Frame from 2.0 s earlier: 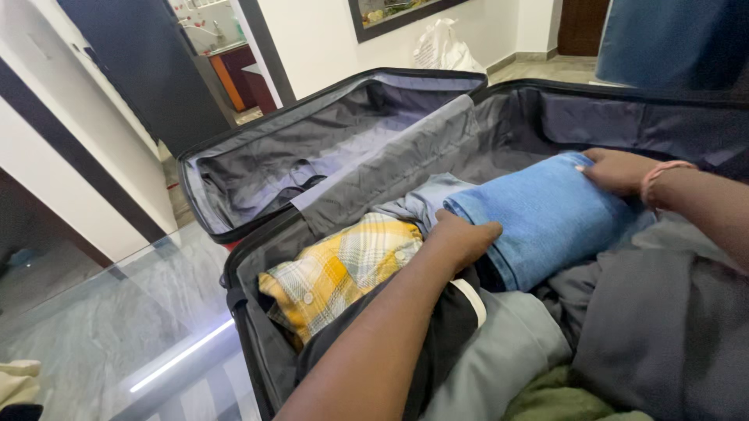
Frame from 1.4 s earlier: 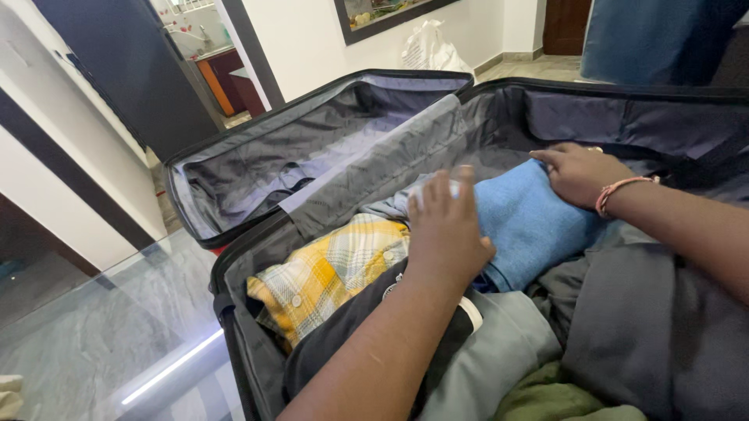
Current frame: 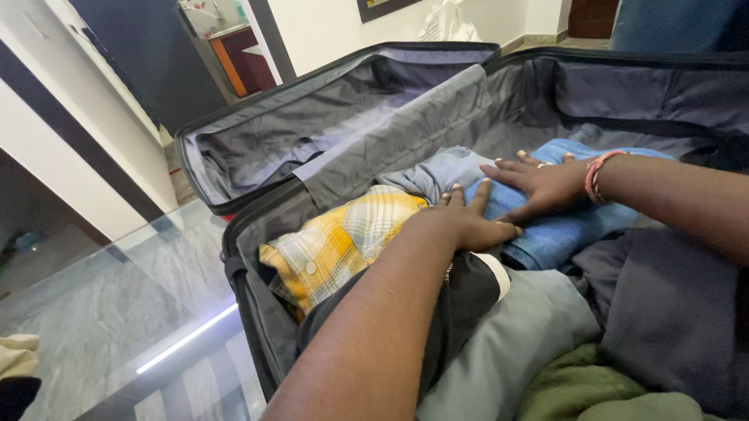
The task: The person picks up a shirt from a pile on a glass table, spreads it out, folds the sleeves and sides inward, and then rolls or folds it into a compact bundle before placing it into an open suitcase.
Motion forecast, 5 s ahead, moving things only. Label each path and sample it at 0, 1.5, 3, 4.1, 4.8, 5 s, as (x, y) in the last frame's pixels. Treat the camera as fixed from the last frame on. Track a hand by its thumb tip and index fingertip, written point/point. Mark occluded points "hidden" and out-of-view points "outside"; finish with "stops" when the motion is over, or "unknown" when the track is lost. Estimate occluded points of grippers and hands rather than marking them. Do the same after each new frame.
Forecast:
folded blue jeans: (562, 205) (562, 190) (497, 209) stops
left hand: (523, 234)/(484, 180) (531, 269)/(480, 172) (270, 307)/(260, 269) outside outside outside
right hand: (505, 226)/(485, 168) (543, 259)/(497, 167) (196, 304)/(224, 275) outside/(207, 376) outside/(209, 375) (172, 409)/(204, 375)

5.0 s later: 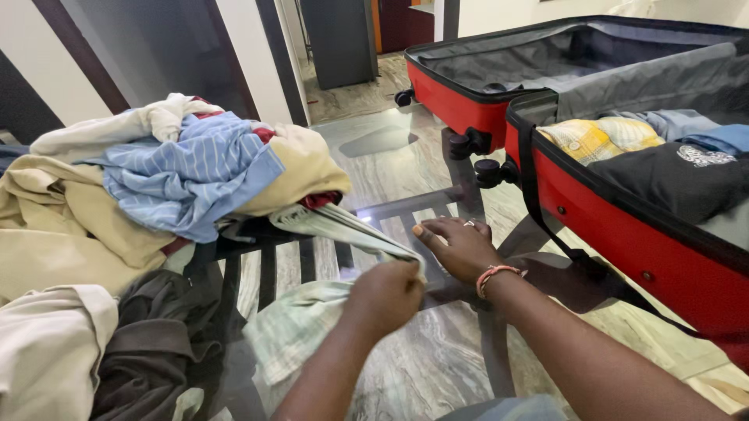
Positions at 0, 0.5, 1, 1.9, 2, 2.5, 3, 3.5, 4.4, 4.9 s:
pale green plaid shirt: (328, 287) (354, 288) (377, 263) (383, 228) (370, 235) (375, 249) (357, 257) (419, 254) (417, 235) (430, 234)
pile of mixed clothes: (187, 175) (187, 175) (193, 187) (180, 185) (178, 187) (174, 194) (179, 200) (174, 190) (172, 193) (173, 198)
left hand: (417, 283)/(412, 282) (478, 306)/(461, 305) (332, 225)/(321, 196) (280, 223)/(266, 213) (298, 224)/(291, 214) (319, 237)/(310, 194) (319, 237)/(278, 188) (312, 233)/(263, 199) (309, 231)/(282, 192) (306, 229)/(254, 190)
right hand: (418, 232)/(422, 228) (412, 273)/(412, 253) (418, 244)/(414, 237) (475, 199)/(475, 185) (465, 208)/(456, 181) (349, 234)/(360, 187) (368, 240)/(360, 226) (432, 241)/(425, 231) (324, 232)/(319, 198) (388, 237)/(386, 217)

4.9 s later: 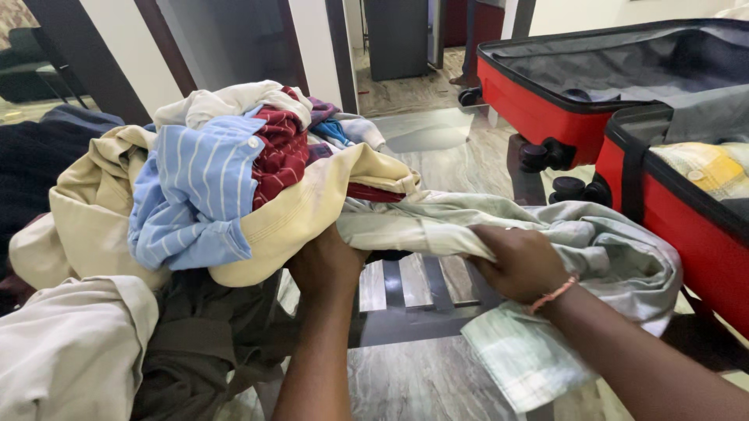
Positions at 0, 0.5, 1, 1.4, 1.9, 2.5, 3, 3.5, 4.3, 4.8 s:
pale green plaid shirt: (550, 269) (551, 265) (551, 269) (550, 268) (545, 248) (555, 259) (550, 214) (540, 253) (517, 283) (506, 288)
left hand: (373, 237)/(325, 188) (376, 228)/(330, 188) (375, 230)/(329, 189) (370, 236)/(323, 202) (366, 227)/(322, 199) (370, 228)/(329, 202) (363, 228)/(323, 206) (367, 231)/(323, 202) (371, 231)/(338, 196) (392, 223)/(390, 201)
right hand: (468, 258)/(467, 233) (449, 254)/(434, 205) (405, 248)/(409, 227) (510, 215)/(511, 204) (578, 192)/(589, 181) (423, 219)/(442, 195) (619, 155)/(615, 177) (484, 286)/(483, 240) (451, 348)/(432, 339) (473, 320)/(473, 273)

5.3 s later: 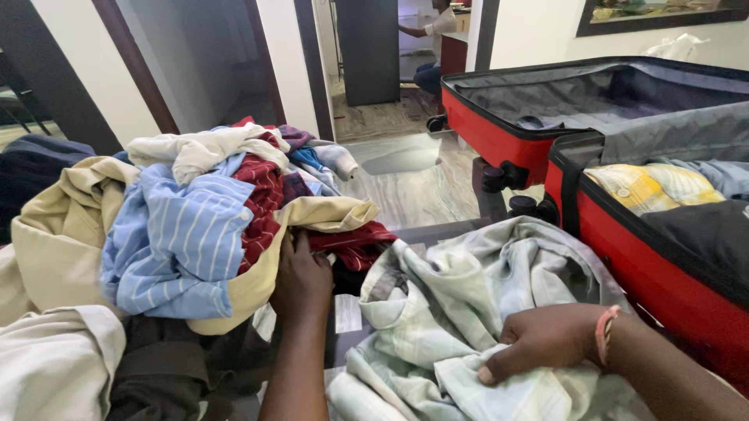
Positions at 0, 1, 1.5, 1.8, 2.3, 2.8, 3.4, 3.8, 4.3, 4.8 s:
pale green plaid shirt: (480, 316) (494, 336) (479, 355) (500, 341) (499, 329) (529, 255) (433, 161) (415, 158) (387, 169) (333, 88)
left hand: (319, 255)/(302, 228) (398, 260)/(382, 253) (370, 217)/(375, 201) (401, 244)/(394, 197) (454, 186)/(451, 190) (471, 44)/(429, 48) (209, 26)/(175, 20) (118, 25)/(98, 31) (193, 21)/(234, 62) (201, 35)/(239, 69)
right hand: (486, 379)/(518, 372) (459, 268)/(485, 246) (434, 254)/(427, 255) (510, 235)/(472, 222) (577, 122)/(536, 151) (553, 106)/(579, 43) outside outside outside/(561, 34) (541, 41)/(547, 59)

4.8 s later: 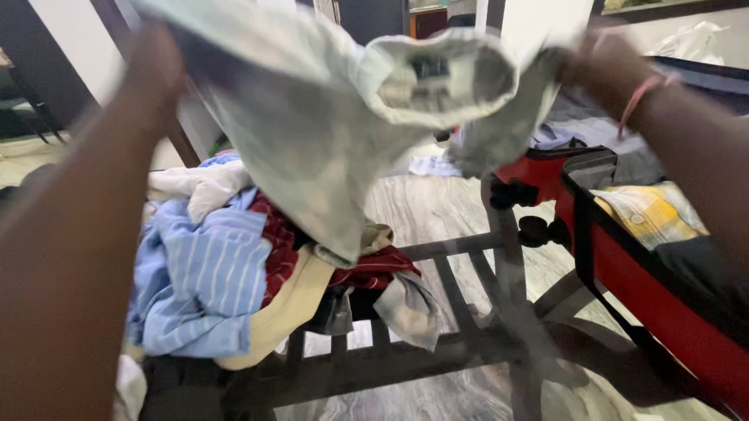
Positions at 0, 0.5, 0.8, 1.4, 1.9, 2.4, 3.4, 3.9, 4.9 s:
pale green plaid shirt: (339, 117) (405, 224) (406, 233) (421, 244) (423, 286) (425, 285) (432, 298) (417, 299) (438, 305)
left hand: (206, 75)/(245, 102) (293, 210)/(337, 206) (350, 281)/(359, 279) (338, 274)/(356, 280) (363, 404)/outside (475, 277)/(473, 271) (460, 343)/(437, 303) (400, 301)/(404, 285) (452, 283)/(436, 292)
right hand: (555, 62)/(562, 79) (531, 271)/(531, 252) (508, 290)/(481, 256) (498, 274)/(484, 278) (484, 364)/(495, 372) (489, 396)/(495, 395) outside (424, 306)/(432, 275) (446, 252)/(435, 242)

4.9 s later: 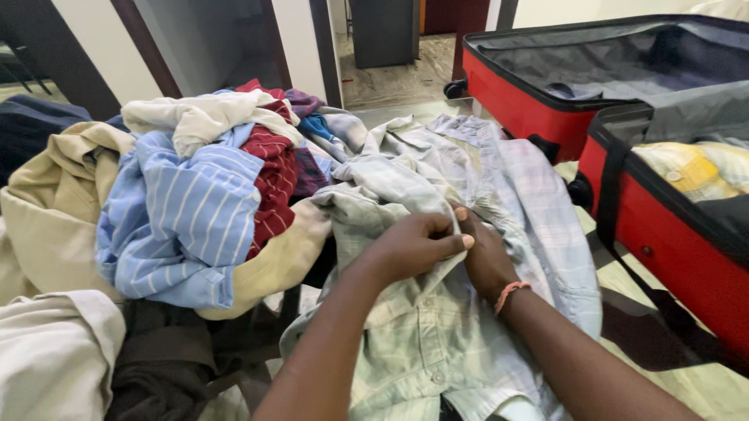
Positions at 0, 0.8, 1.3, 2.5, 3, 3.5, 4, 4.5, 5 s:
pale green plaid shirt: (451, 269) (445, 268) (454, 265) (485, 269) (486, 260) (475, 266) (469, 269) (444, 280) (430, 269)
pile of mixed clothes: (211, 205) (211, 205) (211, 205) (209, 209) (193, 199) (198, 191) (175, 189) stops
left hand: (470, 245)/(449, 255) (405, 217)/(403, 200) (412, 221)/(421, 211) (382, 257)/(368, 217) (311, 206)/(311, 197) (309, 210)/(304, 180) (464, 240)/(415, 247) (291, 180)/(287, 172) (233, 162)/(235, 154)
right hand: (463, 212)/(448, 203) (460, 219)/(469, 187) (428, 253)/(434, 211) (521, 223)/(505, 216) (528, 229)/(507, 228) (507, 214)/(474, 220) (505, 210)/(454, 235) (503, 220)/(443, 238) (420, 304)/(427, 251)

